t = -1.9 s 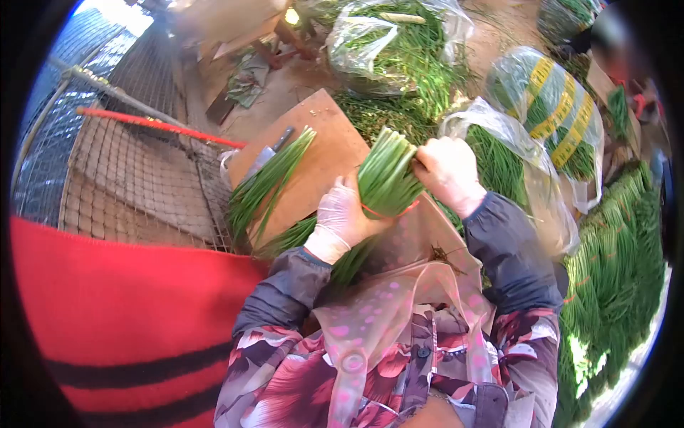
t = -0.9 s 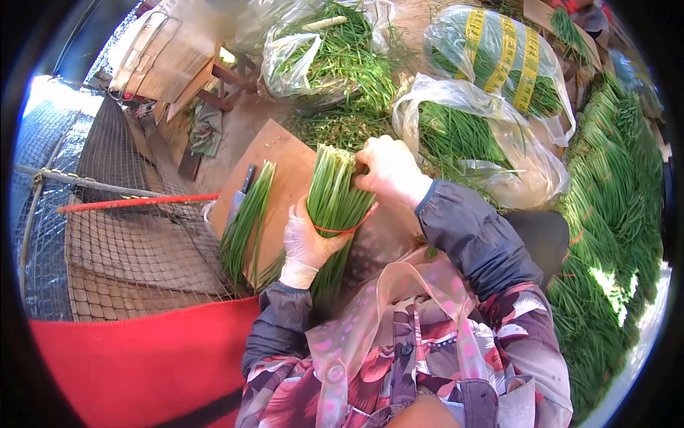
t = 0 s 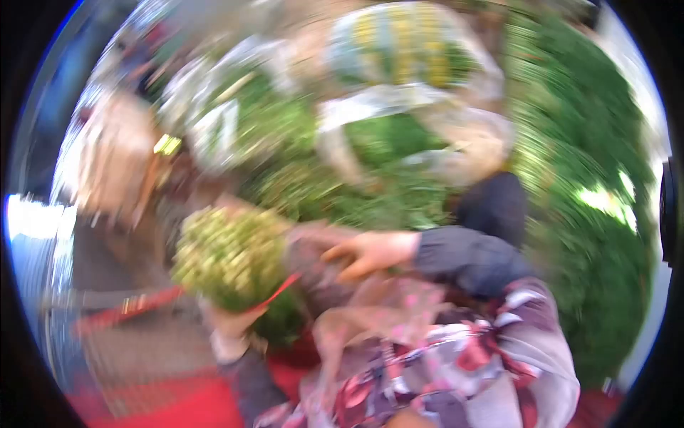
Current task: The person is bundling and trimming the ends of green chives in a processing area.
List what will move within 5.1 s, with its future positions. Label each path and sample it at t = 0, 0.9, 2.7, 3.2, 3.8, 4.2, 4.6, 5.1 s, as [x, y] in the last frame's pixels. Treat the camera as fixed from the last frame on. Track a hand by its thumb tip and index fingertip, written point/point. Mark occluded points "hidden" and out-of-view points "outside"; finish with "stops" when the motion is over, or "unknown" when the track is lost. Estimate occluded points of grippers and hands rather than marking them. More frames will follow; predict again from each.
chive bundle tied with red band: [244, 276] [562, 181] [501, 360] [509, 349] [554, 333] hidden hidden hidden
left hand: [243, 326]/[206, 294] [338, 177]/[332, 130] [352, 214]/[354, 198] [346, 239]/[343, 219] [256, 315]/[251, 308] [310, 364]/[311, 359] [322, 367]/[325, 368] [301, 363]/[300, 360]
right hand: [317, 294]/[303, 274] [462, 167]/[428, 166] [482, 351]/[491, 367] [489, 348]/[500, 352] [538, 273]/[538, 283] [465, 184]/[467, 174] [435, 130]/[438, 126] [377, 140]/[372, 136]

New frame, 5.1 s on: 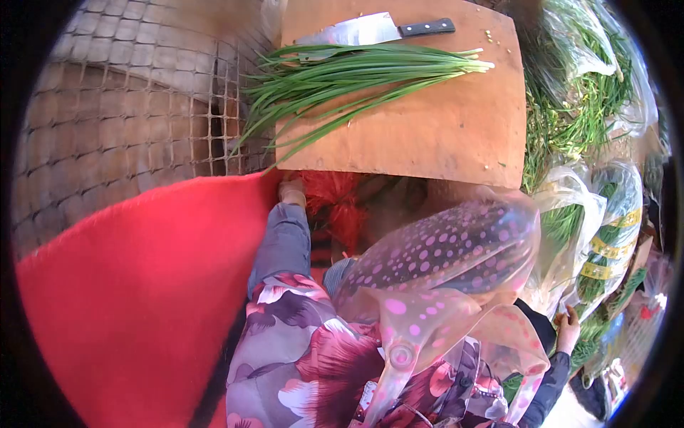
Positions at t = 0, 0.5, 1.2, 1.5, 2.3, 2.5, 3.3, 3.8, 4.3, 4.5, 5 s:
small bunch of trimmed chives: [358, 75] [358, 75] [358, 75] [356, 73] outside outside [454, 83] [470, 94] [519, 116] stops
red tie string: hidden hidden hidden hidden [479, 115] [495, 54] stops
white plastic bag of chives: [561, 230] [561, 230] [561, 230] [561, 230] [561, 230] [561, 230] [561, 230] [561, 230] [561, 230] [560, 222] [557, 200]
left hand: [290, 174]/[292, 169] [308, 162]/[308, 163] [306, 188]/[300, 185] [311, 227]/[307, 217] [482, 51]/[479, 45] [474, 63]/[475, 48] [506, 134]/[521, 77] [499, 117]/[508, 68] [570, 237]/[577, 231] [595, 190]/[598, 176] [587, 212]/[588, 207]
right hand: [565, 315]/[568, 306] [558, 312]/[558, 304] [571, 282]/[573, 273] [485, 101]/[476, 61] [580, 64]/[569, 26] [581, 90]/[572, 54] [589, 125]/[572, 115] [559, 247]/[559, 236] [524, 260]/[525, 257] [566, 237]/[562, 236] [575, 211]/[583, 207]

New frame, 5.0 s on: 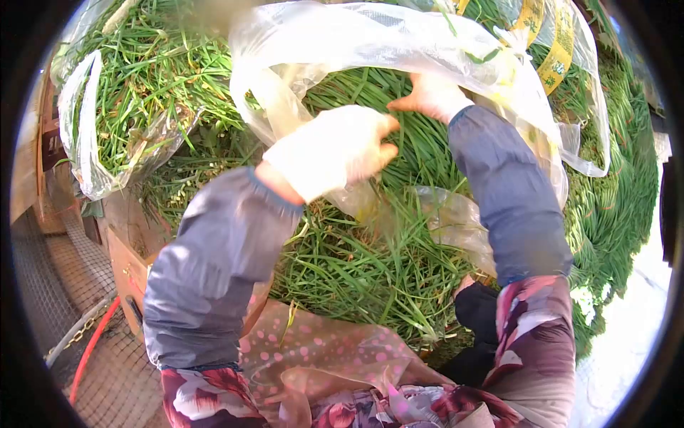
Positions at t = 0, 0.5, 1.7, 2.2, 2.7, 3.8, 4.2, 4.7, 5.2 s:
white plastic bag of chives: [395, 91] [372, 97] [401, 224] [344, 228] stops
large handful of untrimmed chives: hidden hidden hidden hidden [398, 234] [382, 196] [383, 189] [407, 189] [617, 300]
left hand: [368, 117]/[370, 95] [360, 44]/[363, 23] [294, 212]/[291, 190] [325, 225]/[329, 208] [341, 233]/[332, 203] [345, 199]/[344, 175] [347, 151]/[347, 134] [389, 160]/[383, 136] [384, 173]/[389, 139]
right hand: [395, 102]/[402, 66] [404, 117]/[412, 63] [402, 248]/[409, 196] [349, 262]/[344, 208] [349, 251]/[341, 198] [350, 179]/[350, 133] [372, 196]/[375, 162] [406, 210]/[404, 161] unknown

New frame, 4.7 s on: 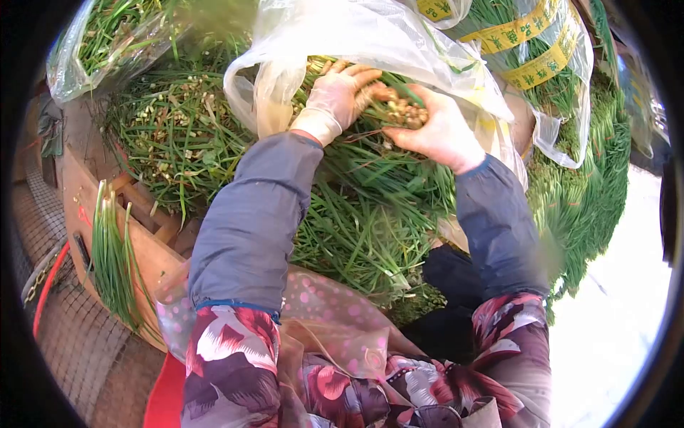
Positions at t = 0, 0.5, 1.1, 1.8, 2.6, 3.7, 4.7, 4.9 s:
large handful of untrimmed chives: [401, 118] [596, 258] hidden outside [409, 418] outside [264, 421] [249, 415]
left hand: [380, 96]/[376, 74] [370, 110]/[381, 79] outside outside [390, 419]/[414, 418] outside outside/[272, 422] outside/[249, 424]

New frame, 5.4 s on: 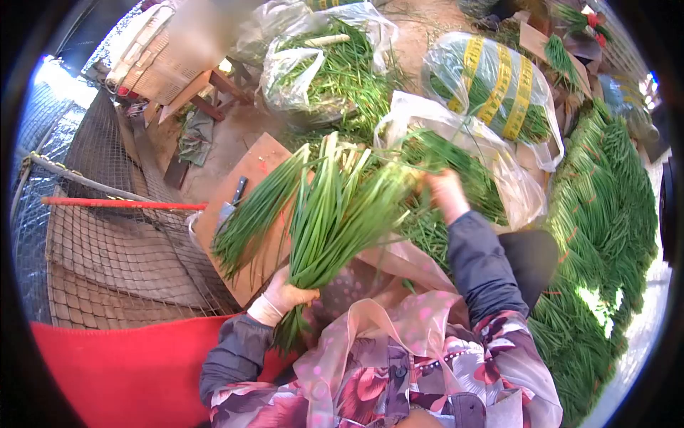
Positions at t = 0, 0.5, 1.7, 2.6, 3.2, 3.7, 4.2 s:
large handful of untrimmed chives: [331, 225] [328, 219] [362, 251] [335, 229] [341, 226] [352, 236] [350, 245]
left hand: [318, 298]/[320, 277] [318, 287]/[314, 262] [326, 289]/[323, 258] [315, 284]/[321, 270] [321, 282]/[324, 259] [325, 282]/[318, 252] [312, 282]/[310, 249]
right hand: [449, 161]/[444, 164] [373, 220]/[370, 185] [414, 232]/[419, 223] [465, 173]/[460, 175] [374, 176]/[374, 176] [417, 189]/[422, 171] [403, 207]/[403, 200]

